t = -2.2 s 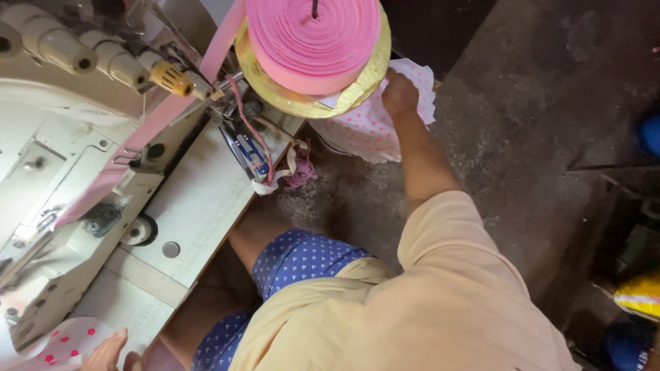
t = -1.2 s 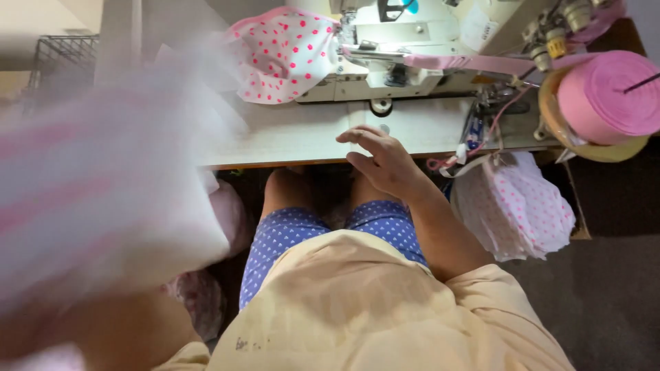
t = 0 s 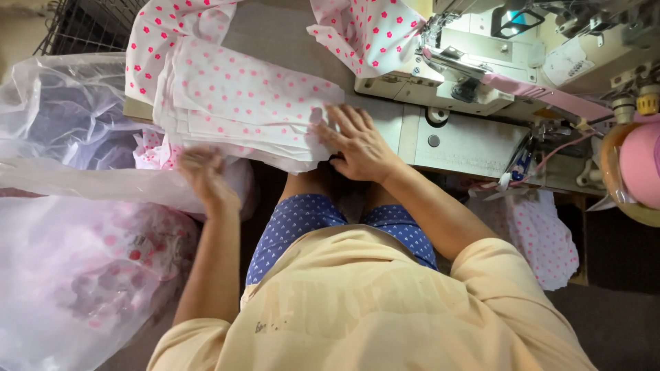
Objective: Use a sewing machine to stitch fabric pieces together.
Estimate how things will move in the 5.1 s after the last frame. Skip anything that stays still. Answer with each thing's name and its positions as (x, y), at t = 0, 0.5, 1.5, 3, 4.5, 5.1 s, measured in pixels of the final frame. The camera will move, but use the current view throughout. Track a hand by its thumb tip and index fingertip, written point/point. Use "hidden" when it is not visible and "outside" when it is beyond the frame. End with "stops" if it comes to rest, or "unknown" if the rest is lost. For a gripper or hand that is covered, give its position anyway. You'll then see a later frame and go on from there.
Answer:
stack of pink-dotted white fabric pieces: (247, 105) (222, 101) (215, 80) (202, 68) stops
pink-dotted fabric piece with pink trim: (371, 36) (371, 36) (371, 36) (375, 39) (423, 18) (423, 18)
pink-dotted white fabric piece: hidden hidden hidden (219, 61) (330, 112) (335, 108)
left hand: (219, 155)/(199, 152) (243, 147)/(237, 143) (214, 149)/(229, 144) (307, 29)/(301, 18) (418, 86)/(426, 65) (410, 99)/(419, 70)
right hand: (332, 161)/(315, 126) (304, 93)/(295, 87) (267, 138)/(255, 126) (318, 69)/(318, 56) (368, 125)/(365, 120) (385, 131)/(379, 126)

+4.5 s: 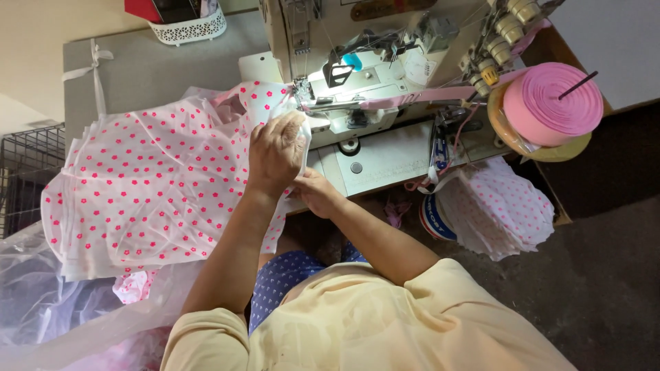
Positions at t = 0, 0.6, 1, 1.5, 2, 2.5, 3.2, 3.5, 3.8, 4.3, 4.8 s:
pink-dotted white fabric piece: (253, 180) (255, 177) (265, 171) (277, 144) (286, 131) (268, 101) (248, 80) (237, 83) stops
pink-dotted white fabric piece: hidden hidden hidden hidden hidden hidden hidden hidden (144, 179) (160, 159) (263, 183)
left hand: (303, 135)/(301, 116) (307, 145)/(302, 120) (309, 131)/(302, 113) (301, 131)/(306, 119) (276, 186)/(283, 178) (289, 144)/(303, 132) (301, 131)/(308, 117) (159, 142)/(164, 140) (213, 136)/(202, 128) (138, 128)/(123, 128) (283, 144)/(291, 126)
right hand: (288, 178)/(284, 175) (300, 179)/(293, 177) (306, 165)/(305, 163) (306, 153)/(308, 157) (325, 148)/(325, 152) (295, 153)/(298, 152) (316, 143)/(313, 146) (304, 157)/(301, 159) (243, 190)/(240, 185) (176, 176)/(183, 156) (293, 158)/(289, 153)

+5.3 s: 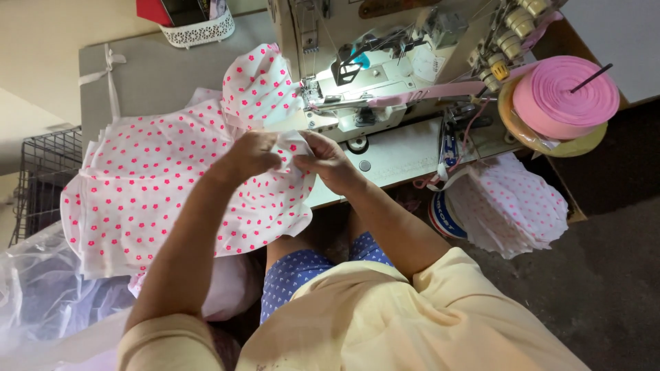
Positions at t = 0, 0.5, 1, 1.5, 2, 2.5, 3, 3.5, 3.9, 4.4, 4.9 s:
pink-dotted white fabric piece: (268, 191) (280, 178) (281, 169) (293, 146) (295, 123) (280, 98) (257, 90) (238, 70) stops
pink-dotted white fabric piece: hidden hidden hidden hidden hidden hidden hidden (168, 175) (176, 172) (186, 172) (260, 177)
left hand: (280, 169)/(277, 157) (301, 151)/(306, 127) (309, 133)/(303, 106) (291, 133)/(286, 120) (267, 156)/(274, 157) (304, 133)/(304, 115) (256, 101)/(257, 88) (217, 127)/(214, 115) (190, 135)/(192, 131) (196, 118)/(190, 120) (311, 141)/(314, 123)
right hand: (292, 160)/(289, 138) (302, 156)/(308, 151) (306, 145)/(302, 147) (312, 159)/(311, 164) (329, 142)/(326, 140) (306, 140)/(305, 142) (311, 147)/(307, 157) (235, 120)/(231, 95) (231, 116)/(228, 94) (269, 159)/(236, 163) (314, 137)/(313, 123)

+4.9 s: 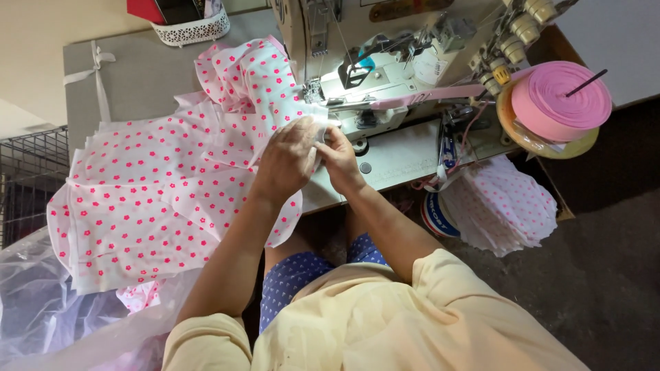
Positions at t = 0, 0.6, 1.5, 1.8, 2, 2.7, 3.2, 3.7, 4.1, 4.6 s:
pink-dotted white fabric piece: (258, 180) (272, 176) (295, 142) (305, 149) (311, 146) (283, 98) (257, 79) (246, 70) stops
pink-dotted white fabric piece: hidden hidden hidden hidden hidden hidden hidden (159, 185) (128, 164) (265, 185)
left hand: (314, 145)/(317, 127) (321, 136)/(313, 111) (287, 187)/(290, 179) (292, 205)/(297, 199) (298, 210)/(303, 200) (310, 134)/(311, 117) (265, 92)/(265, 74) (209, 133)/(205, 131) (106, 151)/(125, 142) (307, 141)/(312, 119)
right hand: (315, 140)/(314, 126) (314, 173)/(306, 165) (312, 170)/(312, 170) (321, 172)/(323, 174) (336, 164)/(336, 161) (317, 144)/(320, 148) (325, 148)/(324, 155) (258, 175)/(256, 171) (199, 184)/(193, 158) (306, 160)/(301, 156)

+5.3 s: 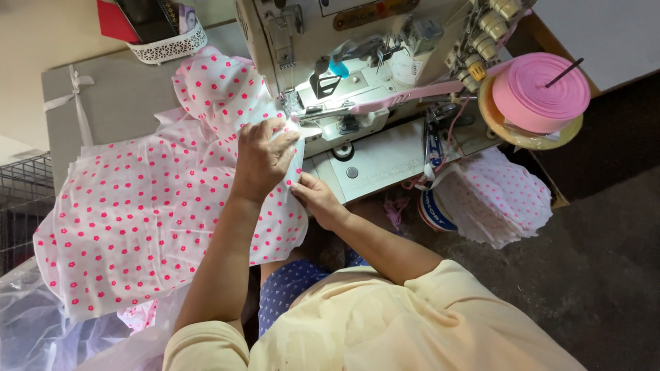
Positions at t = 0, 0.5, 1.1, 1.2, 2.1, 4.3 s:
pink-dotted white fabric piece: (258, 191) (272, 170) (260, 140) (258, 132) (229, 97) (210, 108)
left hand: (293, 146)/(296, 136) (286, 196)/(285, 178) (296, 155)/(297, 137) (296, 152)/(295, 136) (222, 102)/(221, 106) (189, 187)/(169, 147)
right hand: (289, 184)/(286, 185) (311, 158)/(309, 162) (290, 160)/(291, 164) (287, 169)/(288, 171) (302, 159)/(300, 169) (302, 175)/(300, 170)

